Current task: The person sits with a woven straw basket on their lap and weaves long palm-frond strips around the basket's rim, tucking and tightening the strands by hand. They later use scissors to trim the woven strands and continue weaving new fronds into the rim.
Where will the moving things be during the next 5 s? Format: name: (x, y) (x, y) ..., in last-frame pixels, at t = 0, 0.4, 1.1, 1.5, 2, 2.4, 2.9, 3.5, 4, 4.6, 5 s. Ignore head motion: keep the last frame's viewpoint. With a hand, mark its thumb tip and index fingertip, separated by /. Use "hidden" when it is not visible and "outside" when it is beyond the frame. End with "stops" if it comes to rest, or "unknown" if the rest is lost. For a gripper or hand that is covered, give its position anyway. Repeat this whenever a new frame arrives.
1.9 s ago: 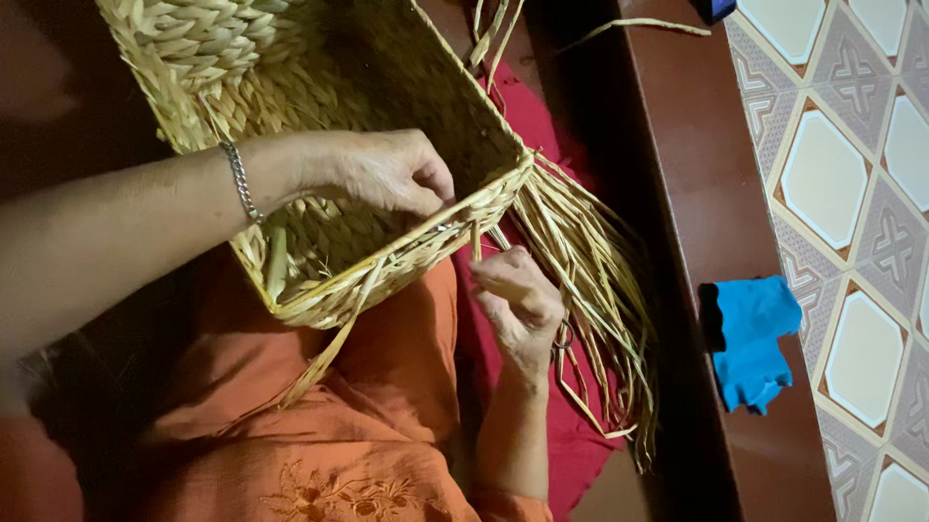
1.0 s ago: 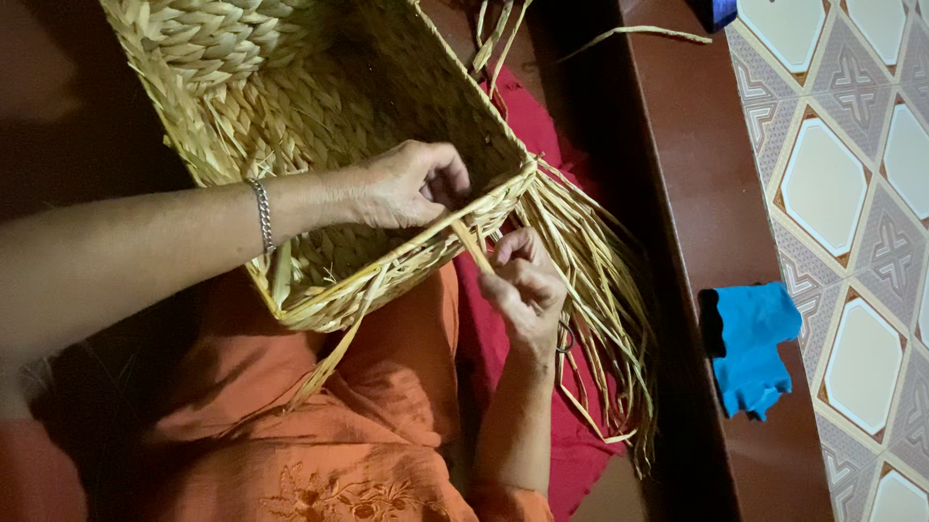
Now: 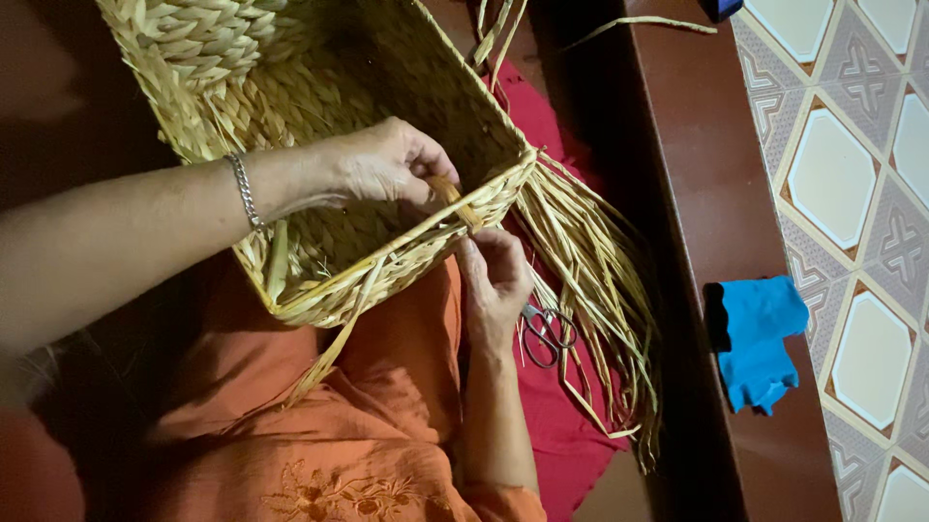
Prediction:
short tan palm-frond strip: (457, 203) (464, 209) (463, 208) (464, 207) (464, 207) (464, 208) (465, 209) (470, 211) (475, 217) (460, 241) (460, 246)
left hand: (438, 205)/(450, 192) (442, 218)/(448, 217) (425, 204)/(447, 204) (438, 211)/(454, 214) (439, 200)/(453, 205) (433, 204)/(449, 202) (441, 208)/(459, 210) (449, 214)/(447, 212) (448, 210)/(449, 196) (444, 193)/(466, 193) (469, 256)/(428, 211)
right hand: (469, 246)/(475, 240) (471, 233)/(480, 230) (461, 230)/(474, 228) (465, 229)/(475, 229) (465, 228)/(474, 229) (465, 228)/(477, 229) (465, 228)/(476, 227) (464, 226)/(476, 222) (465, 237)/(472, 225) (466, 265)/(462, 264) (465, 263)/(463, 257)

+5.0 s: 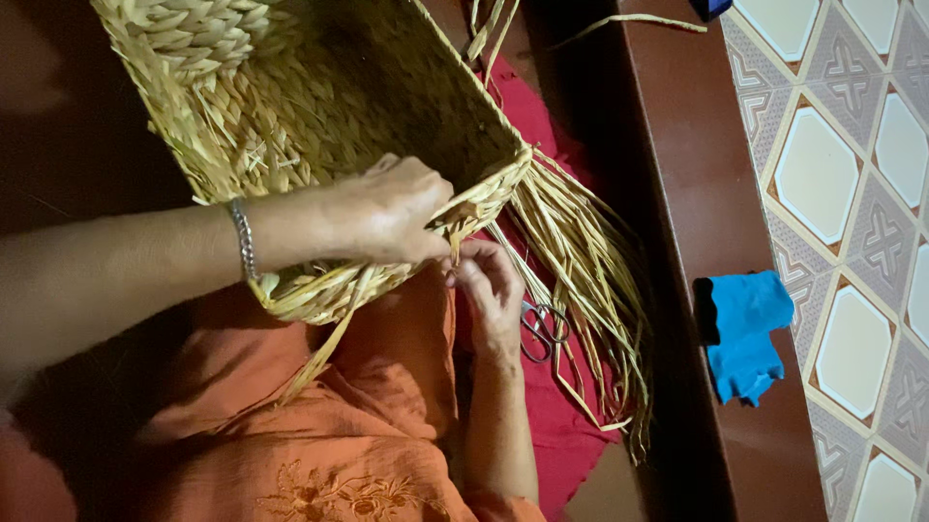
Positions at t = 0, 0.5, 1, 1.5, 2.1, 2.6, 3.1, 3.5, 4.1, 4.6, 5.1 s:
short tan palm-frond strip: (454, 248) (445, 256) (433, 271) (426, 274) (449, 260) (454, 218) (451, 208) (451, 186) (425, 190) (443, 194) (434, 204)
left hand: (464, 258)/(423, 213) (431, 230)/(431, 222) (431, 229)/(430, 222) (431, 229)/(434, 220) (434, 224)/(432, 216) (430, 207)/(448, 207) (443, 208)/(436, 202) (417, 184)/(427, 201) (390, 161)/(398, 155) (404, 184)/(417, 185) (425, 232)/(430, 222)
right hand: (459, 265)/(458, 259) (446, 273)/(442, 285) (425, 301)/(425, 313) (415, 312)/(422, 323) (448, 285)/(442, 277) (453, 265)/(455, 233) (444, 252)/(431, 222) (436, 258)/(439, 238) (434, 262)/(441, 240) (444, 262)/(446, 236) (445, 274)/(444, 242)

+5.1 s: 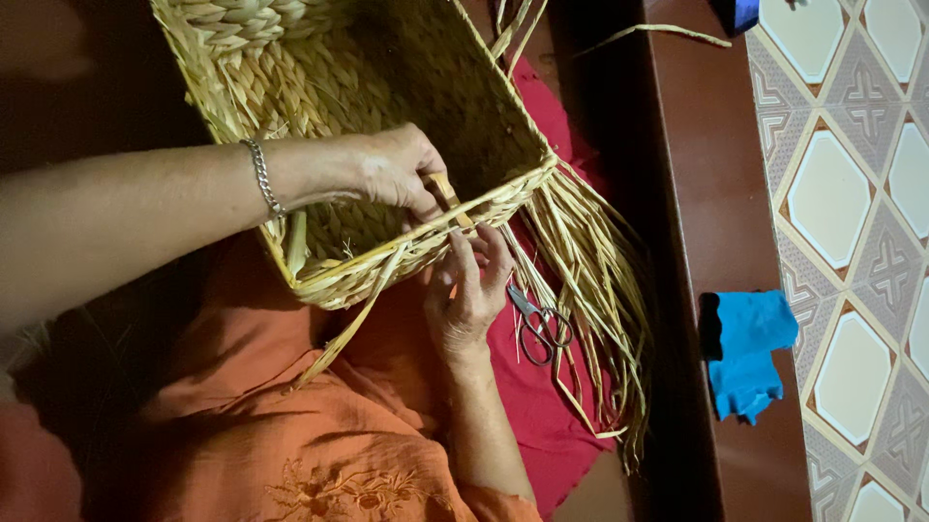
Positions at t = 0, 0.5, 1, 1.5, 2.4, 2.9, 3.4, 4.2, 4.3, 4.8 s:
short tan palm-frond strip: (449, 196) (457, 197) (453, 251) (444, 271) (447, 207) (440, 194) (432, 203) stops
left hand: (437, 222)/(442, 213) (437, 220)/(450, 219) (458, 219)/(459, 221) (464, 230)/(451, 222) (432, 254)/(451, 216) (431, 191)/(447, 193) (400, 203)/(418, 191) (430, 231)/(434, 213) (430, 229)/(429, 218) (430, 231)/(423, 222)
right hand: (453, 265)/(457, 232) (451, 251)/(463, 234) (456, 280)/(459, 286) (434, 313)/(436, 314) (486, 272)/(458, 249) (455, 245)/(453, 215) (435, 265)/(442, 243) (441, 272)/(439, 239) (442, 271)/(438, 240) (429, 266)/(441, 239)

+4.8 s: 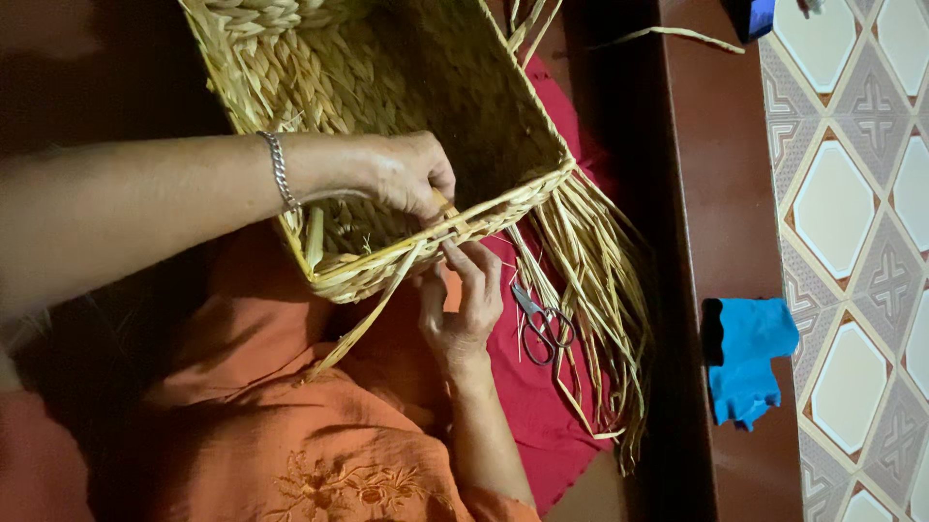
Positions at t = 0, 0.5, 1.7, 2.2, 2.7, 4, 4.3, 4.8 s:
short tan palm-frond strip: (446, 207) (448, 216) (440, 257) (453, 248) (442, 219) (438, 222) stops
left hand: (439, 229)/(432, 220) (428, 229)/(450, 205) (426, 260)/(395, 260) (422, 224)/(437, 218) (434, 219)/(445, 208) (419, 218)/(438, 210) (419, 220)/(429, 217) (414, 219)/(434, 221)
right hand: (437, 265)/(452, 239) (448, 254)/(455, 259) (431, 272)/(433, 281) (457, 278)/(449, 251) (448, 250)/(444, 226) (442, 247)/(455, 248) (441, 247)/(453, 243) (434, 248)/(441, 247)

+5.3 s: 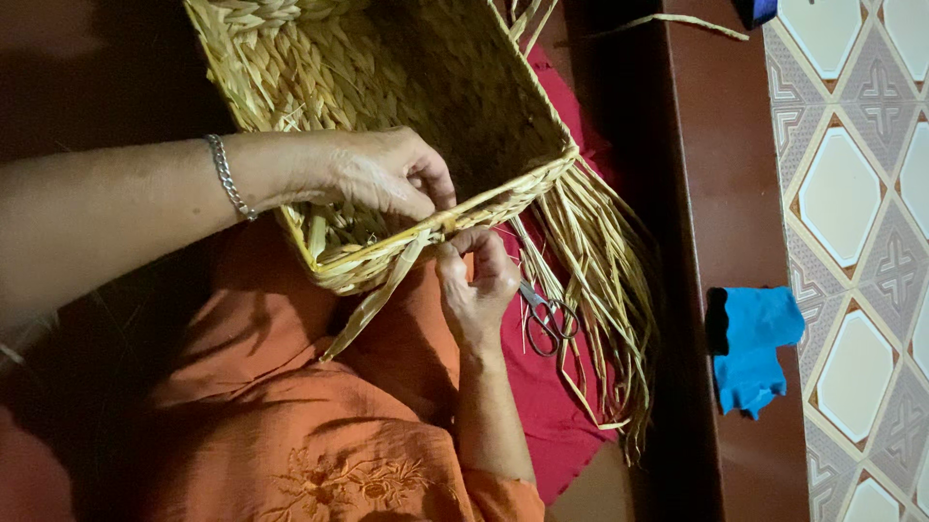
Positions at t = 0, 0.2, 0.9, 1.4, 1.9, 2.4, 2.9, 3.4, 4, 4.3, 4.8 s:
woven straw basket: (376, 93) (375, 95) (376, 92) (374, 92) (374, 93) (373, 93) (375, 95) (367, 103) stops
short tan palm-frond strip: (438, 233) (435, 250) (429, 245) (429, 253) (433, 237) (420, 221) (417, 218) (418, 230) (412, 231) (409, 232) (403, 229)
left hand: (428, 223)/(445, 220) (422, 240)/(443, 220) (406, 218)/(425, 232) (409, 247)/(408, 221) (410, 250)/(432, 211) (400, 220)/(430, 214) (399, 190)/(425, 198) (390, 216)/(391, 216) (396, 220)/(401, 215) (381, 226)/(404, 221) (376, 223)/(393, 224)
right hand: (447, 245)/(452, 249) (446, 271)/(447, 273) (422, 260)/(421, 262) (421, 274)/(425, 268) (439, 254)/(437, 229) (422, 252)/(431, 219) (429, 265)/(438, 258) (411, 252)/(427, 257) (408, 253)/(421, 260) stops

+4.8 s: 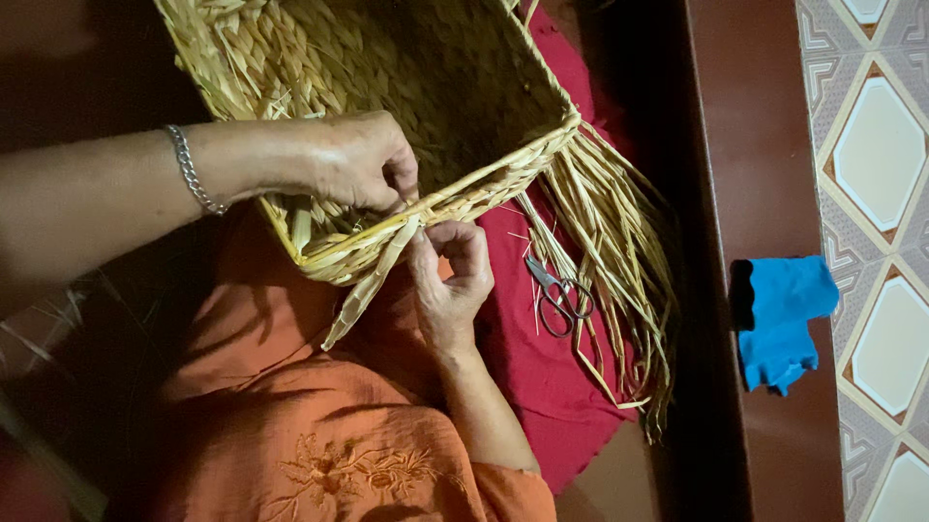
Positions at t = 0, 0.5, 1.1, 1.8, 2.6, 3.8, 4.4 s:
left hand: (388, 204)/(405, 205) (393, 214)/(403, 215) (390, 210)/(408, 208) (411, 239)/(388, 244) (404, 234)/(376, 225) (393, 238)/(412, 224) (388, 198)/(386, 205)
right hand: (419, 236)/(433, 235) (413, 237)/(429, 229) (413, 238)/(425, 236) (417, 259)/(434, 251) (420, 248)/(419, 246) (434, 232)/(432, 214) (424, 232)/(447, 198)

